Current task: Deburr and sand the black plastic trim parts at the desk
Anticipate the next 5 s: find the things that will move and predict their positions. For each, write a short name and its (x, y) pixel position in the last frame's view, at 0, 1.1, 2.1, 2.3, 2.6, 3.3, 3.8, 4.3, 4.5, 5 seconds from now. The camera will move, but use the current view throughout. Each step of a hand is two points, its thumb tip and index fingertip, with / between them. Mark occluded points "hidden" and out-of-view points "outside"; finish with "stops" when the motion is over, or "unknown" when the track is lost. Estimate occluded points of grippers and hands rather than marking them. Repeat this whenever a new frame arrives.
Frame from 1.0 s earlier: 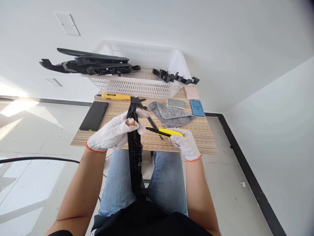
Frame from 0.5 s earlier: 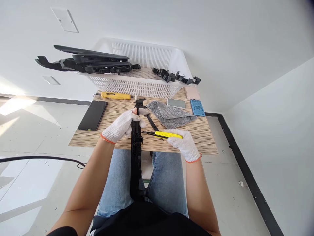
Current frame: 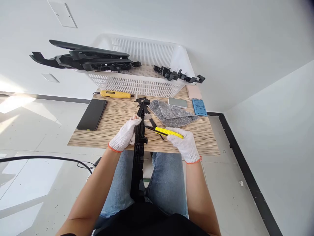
left hand: (141, 117)/(140, 127) (137, 113)/(147, 122) (149, 138)/(149, 135) (150, 138)/(149, 135) (150, 138)/(148, 140) stops

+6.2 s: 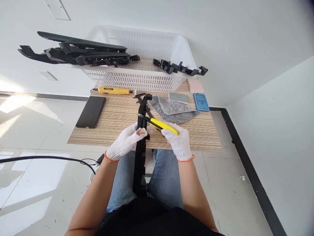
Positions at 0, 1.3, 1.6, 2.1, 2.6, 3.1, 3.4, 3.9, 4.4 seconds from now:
yellow utility knife: (160, 125) (176, 117) (173, 119) (161, 124) (160, 126) (174, 118) (166, 124) stops
smartphone in pink case: (196, 86) (196, 86) (196, 86) (196, 86) (196, 86) (196, 86) (196, 86) (207, 81) (217, 77)
left hand: (148, 130)/(146, 134) (146, 114)/(145, 122) (145, 118)/(143, 125) (148, 125)/(150, 135) (145, 126)/(148, 136) (144, 125)/(147, 135) (142, 125)/(144, 135) stops
right hand: (159, 130)/(159, 125) (178, 122)/(174, 123) (175, 124)/(173, 123) (161, 129)/(161, 124) (159, 131)/(160, 125) (171, 122)/(175, 116) (186, 95)/(186, 98) unknown

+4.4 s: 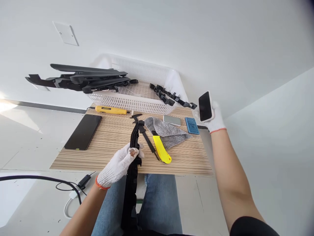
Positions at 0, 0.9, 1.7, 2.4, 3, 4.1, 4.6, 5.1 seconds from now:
smartphone in pink case: (205, 106) (216, 140) (213, 140) (213, 140) (213, 140) (205, 142) stops
left hand: (139, 148)/(141, 157) (140, 148)/(142, 151) (140, 147)/(142, 152) (140, 148)/(141, 150) (140, 148)/(141, 149) (140, 148)/(140, 151) stops
right hand: (211, 99)/(201, 105) (231, 137)/(212, 128) (229, 138)/(211, 130) (228, 139)/(210, 129) (229, 139)/(213, 131) (216, 137)/(198, 130) stops

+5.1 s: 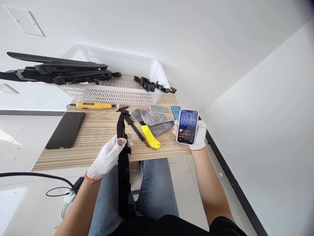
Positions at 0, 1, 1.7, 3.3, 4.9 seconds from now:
long black plastic trim part: (124, 162) (124, 162) (123, 162) (122, 162) (128, 174)
yellow utility knife: (150, 136) (150, 136) (150, 136) (150, 136) (165, 128)
smartphone in pink case: (187, 127) (187, 127) (186, 126) (171, 100) (171, 100)
gray cloth: (154, 122) (154, 122) (154, 122) (154, 122) (152, 134)
right hand: (196, 121)/(182, 116) (195, 120)/(181, 116) (196, 119)/(180, 117) (166, 102)/(166, 103) (161, 132)/(161, 125)

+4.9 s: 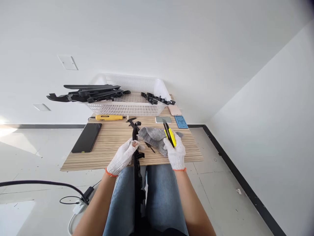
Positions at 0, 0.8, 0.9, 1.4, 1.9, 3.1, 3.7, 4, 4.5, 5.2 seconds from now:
long black plastic trim part: (137, 174) (135, 165) (134, 164) (135, 165) (135, 168) (136, 166) (136, 169) (134, 166) stops
yellow utility knife: (169, 134) (159, 136) (159, 136) (159, 136) (155, 134) (154, 138) (157, 138) (154, 140) stops
left hand: (138, 140)/(141, 147) (137, 140)/(142, 148) (137, 139)/(142, 147) (137, 141)/(142, 147) (137, 136)/(138, 135) (138, 141)/(141, 149) (137, 140)/(138, 149) stops
right hand: (166, 137)/(166, 132) (170, 113)/(179, 109) (170, 113)/(178, 110) (180, 107)/(184, 108) (159, 140)/(158, 131) (156, 140)/(155, 140) (154, 139)/(154, 141) (152, 140)/(153, 143) (152, 142)/(152, 143) (151, 142)/(151, 142)

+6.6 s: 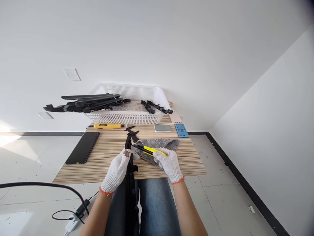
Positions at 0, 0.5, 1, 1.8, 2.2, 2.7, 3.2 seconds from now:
left hand: (130, 150)/(135, 159) (132, 153)/(138, 164) (134, 154)/(140, 163) (138, 152)/(143, 156) (137, 158)/(142, 160) (137, 159)/(142, 161) (136, 160)/(141, 163)

